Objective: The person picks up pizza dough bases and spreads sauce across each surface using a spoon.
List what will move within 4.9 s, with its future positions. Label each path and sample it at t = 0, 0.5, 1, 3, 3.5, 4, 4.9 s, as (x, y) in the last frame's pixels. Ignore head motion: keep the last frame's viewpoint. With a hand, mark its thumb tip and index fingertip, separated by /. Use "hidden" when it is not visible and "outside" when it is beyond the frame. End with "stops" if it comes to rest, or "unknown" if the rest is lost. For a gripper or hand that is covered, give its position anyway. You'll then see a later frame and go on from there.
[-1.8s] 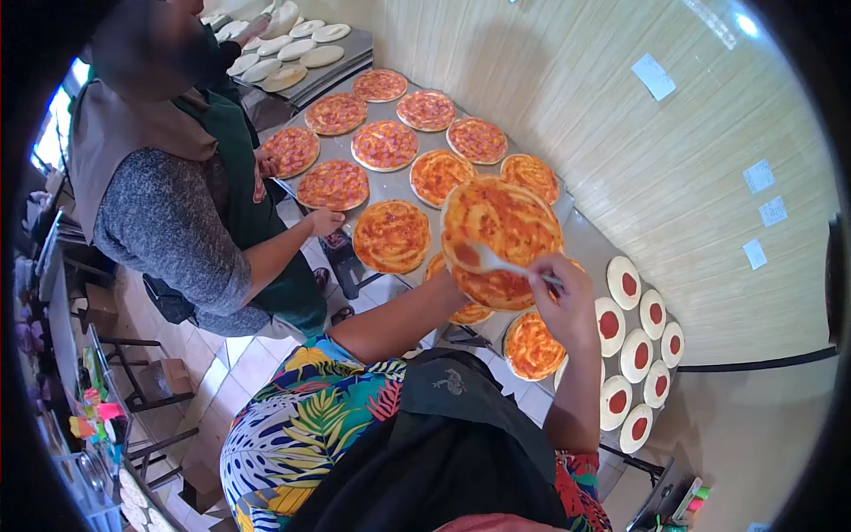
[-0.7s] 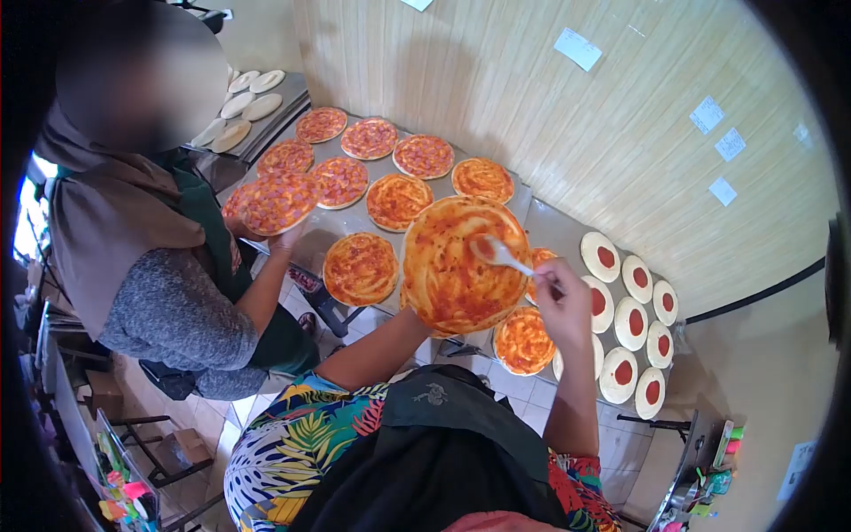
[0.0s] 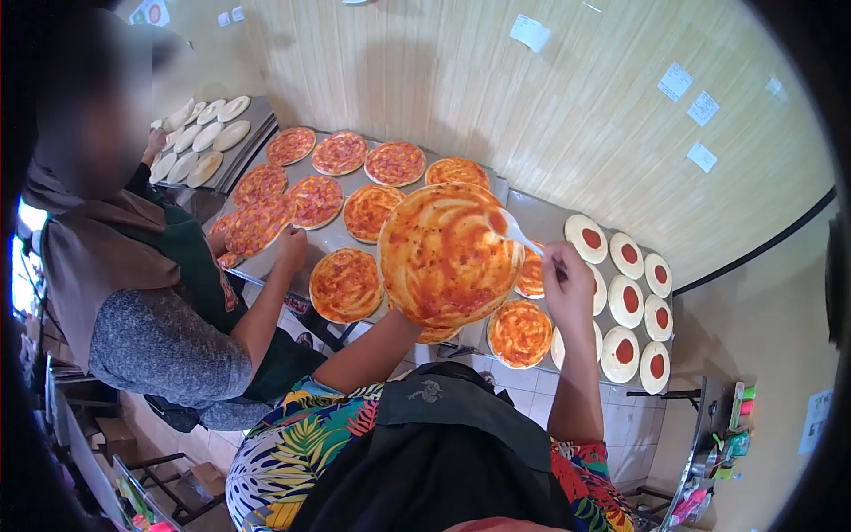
metal spoon: (520, 237) (529, 288) (590, 281) (519, 288) (521, 297) (490, 331) (558, 321)
round pizza base with sauce: (451, 254) hidden hidden (498, 286) (498, 292) (497, 298) (521, 315)
right hand: (542, 264)/(542, 260) (555, 301)/(556, 292) (613, 303)/(614, 299) (537, 315)/(538, 307) (541, 321)/(543, 311) (517, 338)/(516, 334) (572, 344)/(572, 339)

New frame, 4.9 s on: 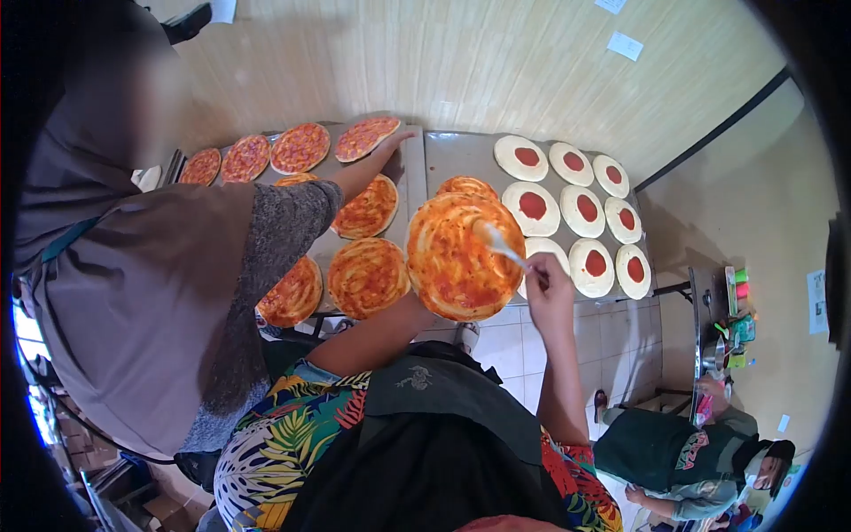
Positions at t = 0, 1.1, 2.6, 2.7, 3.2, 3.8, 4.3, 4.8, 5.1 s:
metal spoon: (508, 250) (572, 234) (568, 249) (577, 258) (581, 276) (588, 272) (589, 283) (568, 248) (550, 222)
round pizza base with sauce: (465, 255) (465, 160) stops
round pizza base with sauce: (545, 261) (545, 261) (545, 261) (545, 261) (545, 261) (545, 269) (548, 265) (551, 244) (519, 237)
left hand: (449, 228)/(487, 222) (428, 143)/(450, 151) (445, 216)/(468, 227) (488, 265)/(503, 284) (514, 279)/(511, 297) (511, 275)/(528, 272) (534, 244)/(549, 239) (540, 229)/(556, 221) (506, 219)/(529, 208)
right hand: (531, 271)/(530, 266) (583, 244)/(584, 240) (582, 263)/(581, 261) (585, 276)/(585, 273) (590, 290)/(589, 287) (598, 281)/(598, 279) (601, 291)/(601, 289) (585, 260)/(581, 253) (570, 236)/(567, 228)

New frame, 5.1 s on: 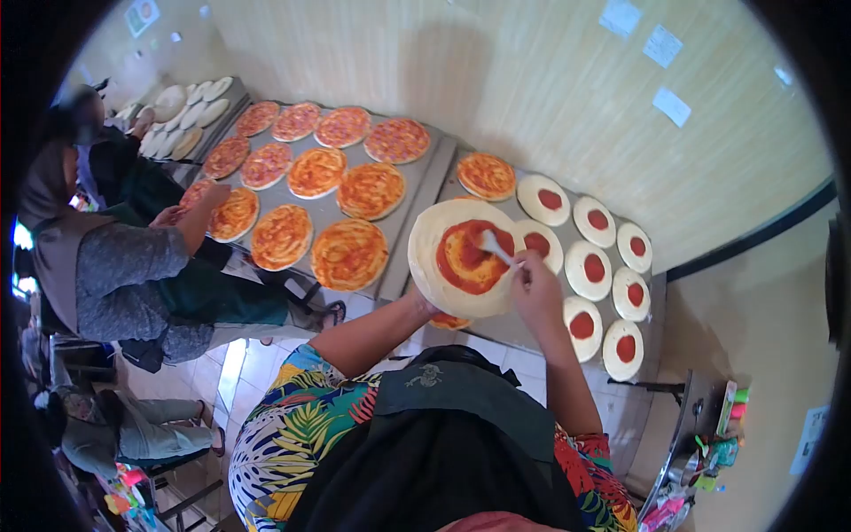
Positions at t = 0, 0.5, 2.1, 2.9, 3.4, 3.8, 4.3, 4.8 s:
metal spoon: (500, 251) (371, 242) (312, 203) (353, 192) (331, 242) (324, 234) (323, 220) (312, 222)
round pizza base with sauce: (467, 258) (356, 228) (311, 248) (308, 242) hidden hidden hidden hidden
left hand: (454, 235)/(486, 233) (330, 216)/(366, 201) (289, 227)/(323, 213) (285, 215)/(323, 199) unknown
right hand: (517, 273)/(517, 264) (405, 248)/(405, 241) (334, 220)/(335, 213) (374, 211)/(375, 207) (358, 244)/(356, 234) (343, 232)/(341, 226) (346, 238)/(344, 232) (341, 231)/(339, 221)

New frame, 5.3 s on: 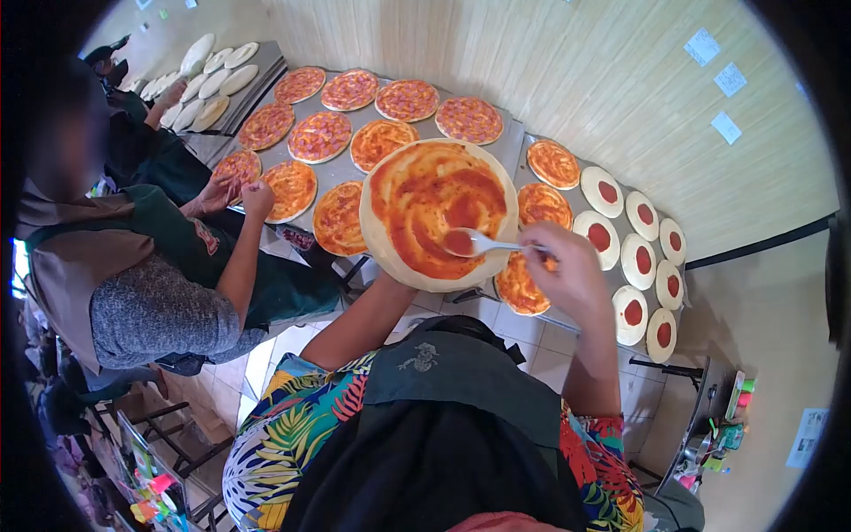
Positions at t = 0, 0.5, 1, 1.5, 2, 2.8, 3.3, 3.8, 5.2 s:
metal spoon: (492, 245) (542, 218) (524, 186) (502, 193) (486, 177) (491, 164) (491, 185) (457, 217) (480, 209)
right hand: (529, 246)/(526, 235) (565, 232)/(564, 224) (560, 204)/(561, 197) (546, 198)/(544, 188) (525, 208)/(522, 191) (519, 192)/(519, 178) (516, 206)/(514, 200) (499, 227)/(496, 218) (515, 223)/(511, 214)

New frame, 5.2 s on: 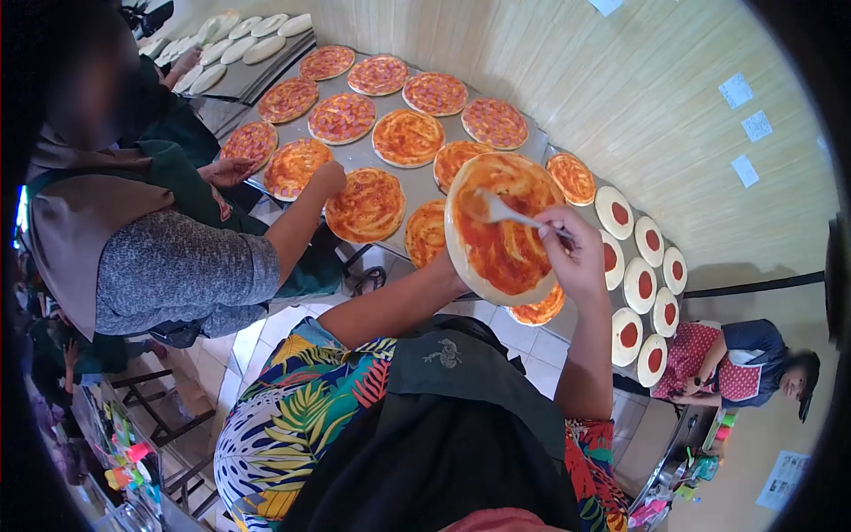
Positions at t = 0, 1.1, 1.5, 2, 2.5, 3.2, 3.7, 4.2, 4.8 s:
metal spoon: (513, 215) (539, 228) (533, 220) (556, 231) (591, 202) (564, 221) (523, 235) (533, 243) (520, 268)
round pizza base with sauce: (507, 229) (469, 184) hidden hidden hidden hidden hidden hidden (472, 207)
left hand: (486, 197)/(523, 198) (449, 162)/(488, 152) unknown
right hand: (545, 234)/(543, 225) (565, 261)/(564, 252) (567, 245)/(567, 236) (585, 239)/(584, 233) (617, 214)/(616, 207) (584, 247)/(586, 239) (546, 259)/(549, 248) (560, 275)/(561, 264) (550, 288)/(554, 281)

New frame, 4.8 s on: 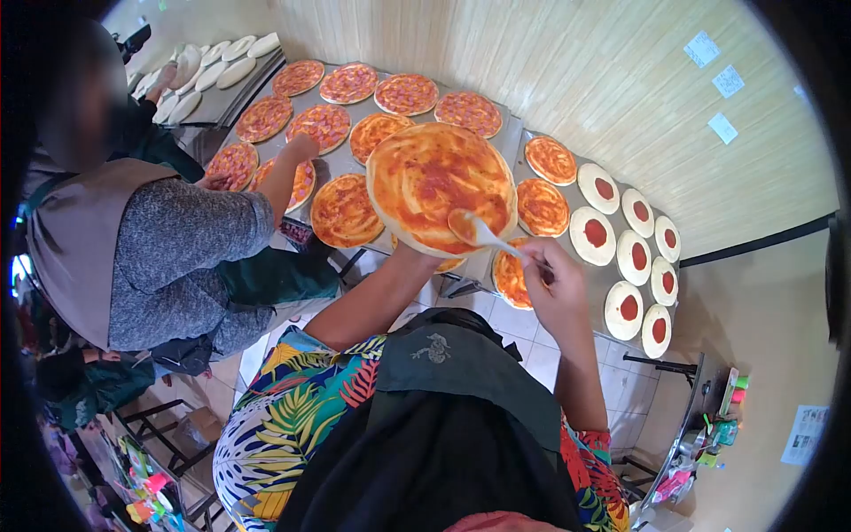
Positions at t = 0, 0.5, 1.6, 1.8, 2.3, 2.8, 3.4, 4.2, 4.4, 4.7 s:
metal spoon: (495, 241) (531, 236) (584, 213) (591, 186) (602, 235) (593, 256) (595, 291) (565, 315) (577, 269) (574, 273)
round pizza base with sauce: (441, 189) (449, 186) (493, 212) (525, 228) (554, 252) (563, 267) (562, 279) (554, 275) (557, 282) (563, 281)
left hand: (430, 171)/(471, 159) (442, 161)/(483, 154) (469, 187)/(511, 182) (503, 195)/(540, 191) (523, 218)/(559, 206) (530, 242)/(568, 229) (527, 257)/(562, 239) (515, 254)/(553, 235) (520, 256)/(559, 238) (528, 262)/(563, 245)
right hand: (528, 256)/(531, 249) (558, 255)/(559, 248) (611, 220)/(609, 211) (624, 205)/(622, 195) (638, 238)/(636, 230) (625, 272)/(622, 262) (625, 289)/(623, 284) (601, 304)/(597, 298) (606, 279)/(603, 273) (610, 276)/(608, 270)

